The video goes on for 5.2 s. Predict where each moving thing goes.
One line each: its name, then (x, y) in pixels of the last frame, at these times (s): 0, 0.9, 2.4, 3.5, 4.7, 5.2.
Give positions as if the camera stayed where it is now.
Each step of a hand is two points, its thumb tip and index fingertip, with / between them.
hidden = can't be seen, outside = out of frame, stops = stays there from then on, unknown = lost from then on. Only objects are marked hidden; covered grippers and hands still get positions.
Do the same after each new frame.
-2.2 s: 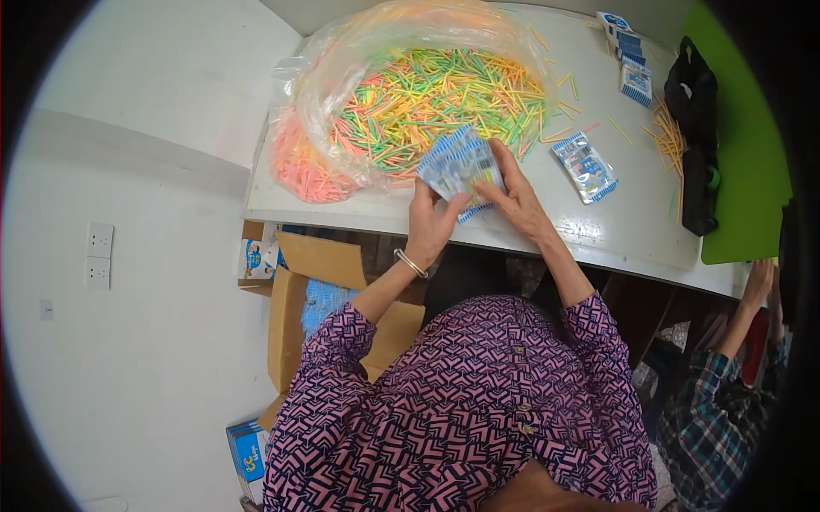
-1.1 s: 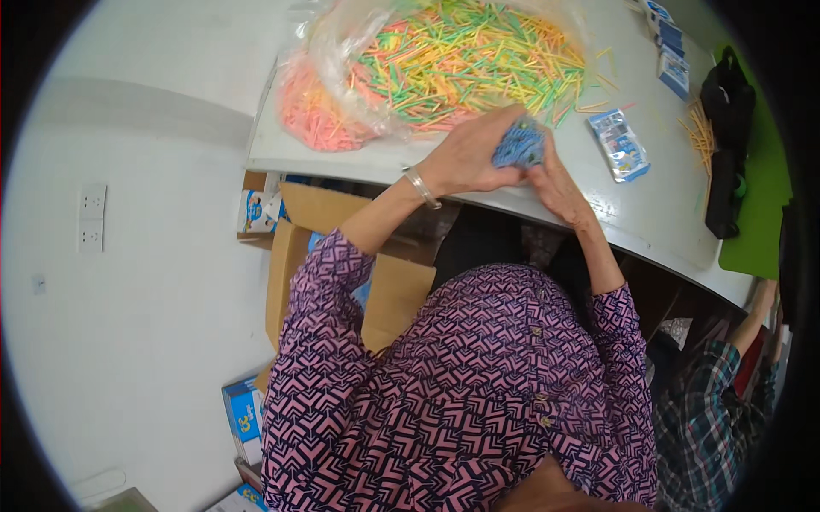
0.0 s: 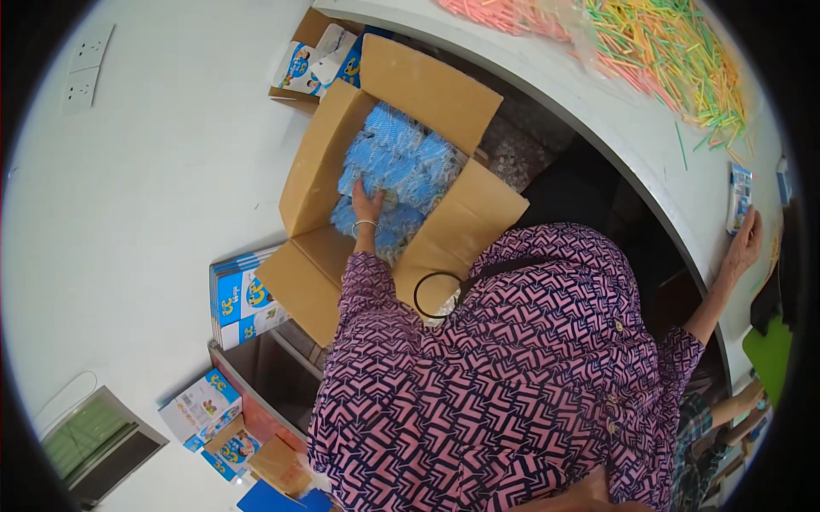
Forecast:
blue and clear candy packet: (739, 197) (739, 183) (678, 168) (726, 129) (719, 132) (709, 146)
left hand: (382, 189)/(360, 172) (723, 160)/(730, 137) (679, 68)/(680, 58) unknown
right hand: (751, 210)/(753, 210) (745, 205)/(758, 201) (700, 192)/(694, 193) (738, 149)/(729, 140) (736, 155)/(724, 152) (732, 169)/(717, 158)

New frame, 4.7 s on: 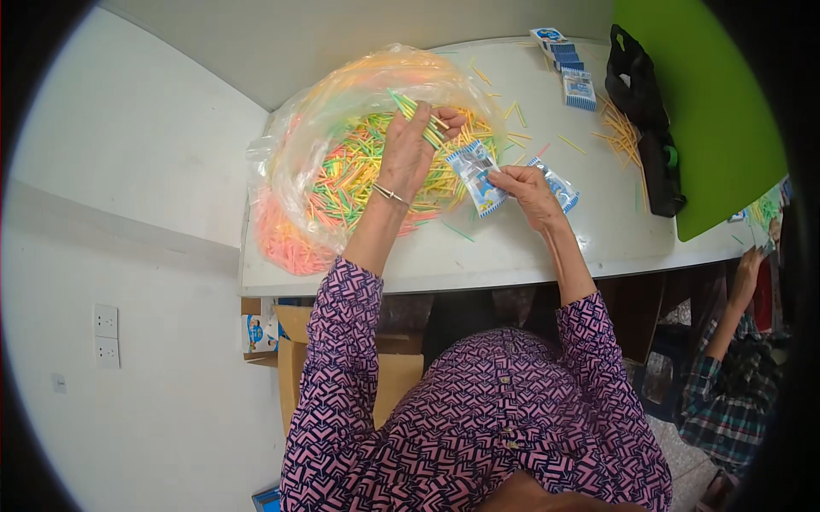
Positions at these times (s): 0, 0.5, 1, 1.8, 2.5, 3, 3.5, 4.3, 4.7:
blue and clear candy packet: (478, 177) (482, 195) (485, 200) (476, 175) (481, 175) (487, 178) (493, 222) (497, 224) (503, 225)
handful of colorful candy straws: (420, 120) (433, 130) (444, 152) (462, 159) (479, 182) (486, 187) (495, 228) (497, 230) (503, 230)
left hand: (424, 102)/(436, 109) (435, 112)/(450, 120) (457, 142)/(470, 150) (452, 143)/(459, 135) (469, 159)/(466, 136) (486, 177)/(473, 143) (497, 222)/(486, 187) (498, 219)/(490, 198) (458, 167)/(442, 154)
right hand: (491, 176)/(488, 186) (495, 191)/(487, 198) (499, 197)/(489, 201) (487, 177)/(477, 178) (490, 178)/(479, 169) (489, 191)/(481, 188) (504, 227)/(515, 239) (529, 206)/(533, 203) (552, 184)/(561, 180)

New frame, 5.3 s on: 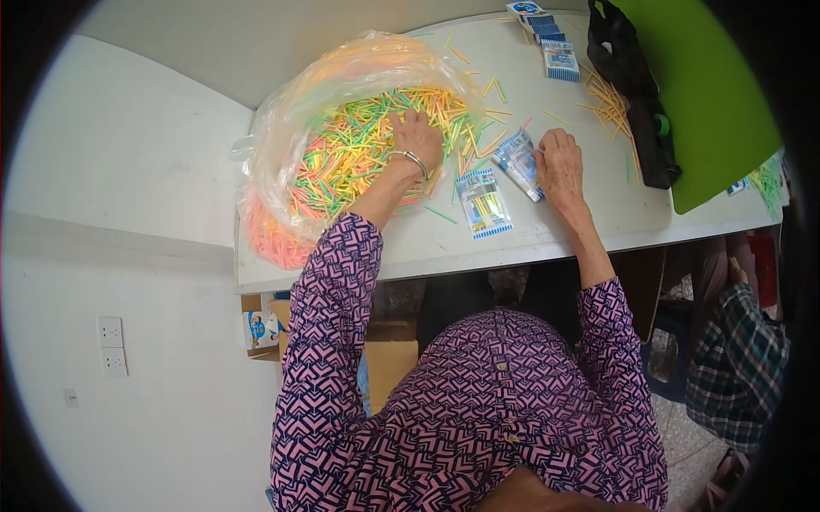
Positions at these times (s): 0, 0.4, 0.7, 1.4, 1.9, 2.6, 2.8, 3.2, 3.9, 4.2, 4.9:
blue and clear candy packet: (520, 165) (526, 160) (528, 141) (478, 150) (476, 167) (483, 162) (484, 171) (494, 170) (489, 175) (492, 181) (495, 191)
handful of colorful candy straws: hidden hidden (402, 115) (405, 106) (431, 115) (432, 127) (428, 128) (424, 125) (422, 123) (439, 122) (440, 127)
left hand: (433, 146)/(426, 137) (432, 141)/(423, 135) (410, 124)/(404, 128) (414, 94)/(423, 100) (440, 105)/(450, 105) (437, 120)/(445, 125) (433, 122)/(440, 126) (431, 120)/(440, 123) (426, 113)/(437, 116) (444, 116)/(459, 117) (445, 122)/(462, 125)
right hand: (540, 154)/(543, 146) (545, 145)/(552, 143) (542, 137)/(548, 140) (492, 141)/(487, 149) (481, 154)/(486, 162) (486, 158)/(506, 167) (490, 160)/(509, 170) (497, 163)/(503, 178) (494, 164)/(502, 177) (497, 173)/(497, 184) (499, 182)/(499, 197)

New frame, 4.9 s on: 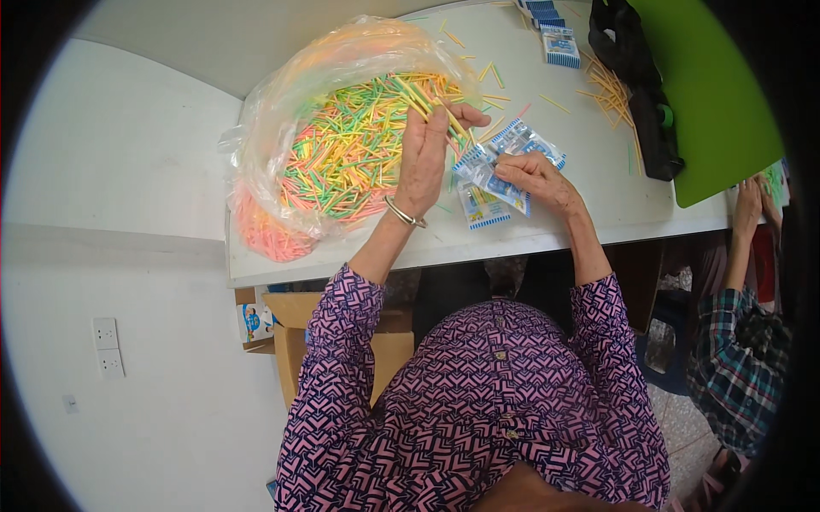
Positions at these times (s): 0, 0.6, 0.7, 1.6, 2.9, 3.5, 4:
blue and clear candy packet: (493, 179) (489, 171) (486, 169) (469, 147) (477, 198) stops
blue and clear candy packet: (530, 148) (530, 148) (530, 148) (530, 148) (524, 154) (506, 129) (474, 133)
handful of colorful candy straws: (436, 113) (457, 131) (457, 131) (470, 155) (476, 201) stops
left hand: (441, 107)/(459, 111) (459, 130)/(478, 129) (457, 129)/(478, 128) (472, 136)/(466, 114) (404, 119)/(404, 112) (404, 95)/(409, 101) (407, 86)/(417, 94)
right hand: (497, 170)/(497, 185) (494, 160)/(493, 169) (493, 157)/(493, 166) (478, 155)/(471, 155) (539, 139)/(545, 128) (522, 120)/(523, 115) (483, 124)/(483, 130)

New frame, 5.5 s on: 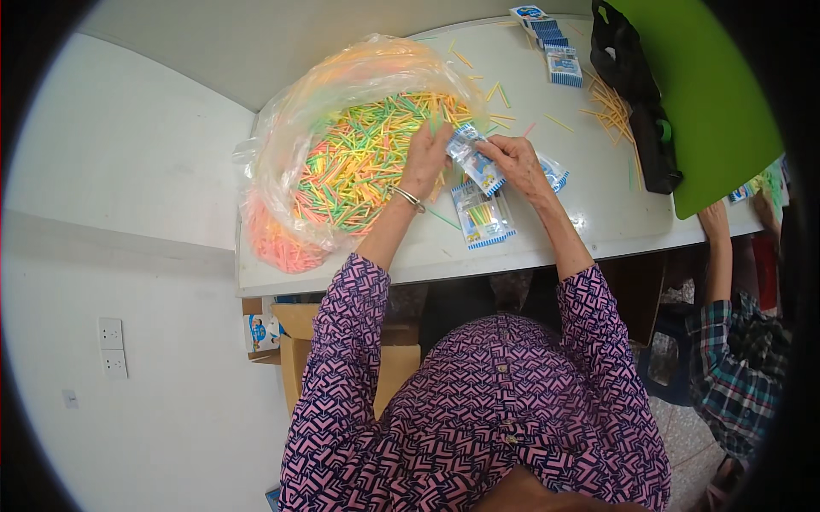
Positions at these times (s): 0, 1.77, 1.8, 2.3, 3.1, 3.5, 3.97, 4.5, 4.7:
blue and clear candy packet: (477, 159) (481, 184) (482, 186) (485, 191) (486, 180) (462, 162) (469, 169) (482, 183) (482, 183)
handful of colorful candy straws: (436, 131) (421, 128) (424, 130) (425, 134) (447, 141) (463, 167) (471, 180) (484, 190) (485, 194)
left hand: (449, 127)/(453, 136) (427, 109)/(447, 114) (429, 111)/(449, 116) (424, 108)/(446, 113) (455, 134)/(481, 139) (432, 122)/(439, 113) (466, 156)/(465, 130) (491, 176)/(485, 136) (487, 180)/(480, 141)
right hand: (481, 147)/(486, 157) (484, 174)/(475, 181) (484, 174)/(475, 181) (489, 179)/(481, 189) (489, 165)/(478, 169) (471, 151)/(461, 149) (480, 172)/(469, 166) (487, 189)/(477, 187) (488, 189)/(480, 186)

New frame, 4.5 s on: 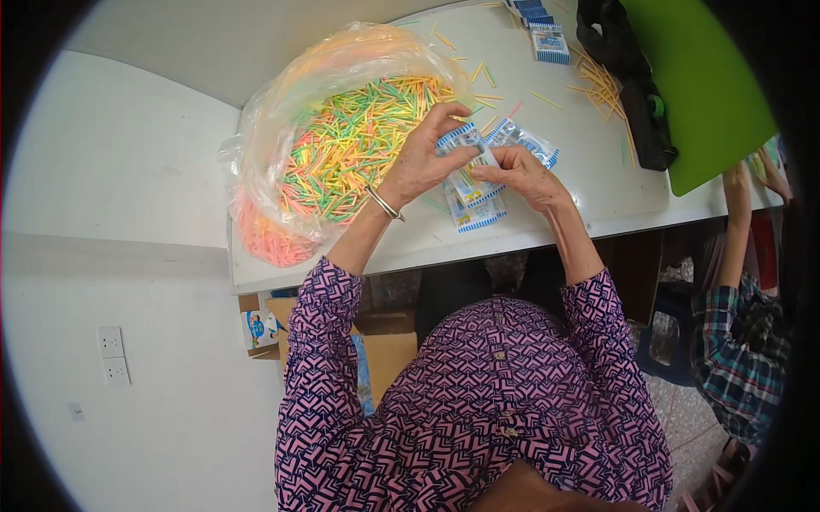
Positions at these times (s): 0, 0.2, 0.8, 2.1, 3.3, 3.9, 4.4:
blue and clear candy packet: (469, 164) (469, 164) (472, 168) (469, 176) (466, 198) stops
blue and clear candy packet: (524, 145) (524, 145) (524, 145) (524, 145) (483, 173) (488, 169) (492, 171)
handful of colorful candy straws: (471, 172) (473, 176) (475, 178) (474, 184) (467, 202) stops
left hand: (478, 157)/(470, 116) (474, 161)/(465, 122) (481, 168)/(468, 131) (472, 178)/(459, 140) (471, 159)/(471, 156) (388, 128)/(394, 112) (391, 113)/(392, 108)
right hand: (474, 171)/(465, 168) (476, 171)/(468, 168) (478, 188)/(474, 188) (485, 187)/(481, 186) (496, 163)/(504, 164) (503, 158)/(512, 166) (506, 160)/(510, 168)

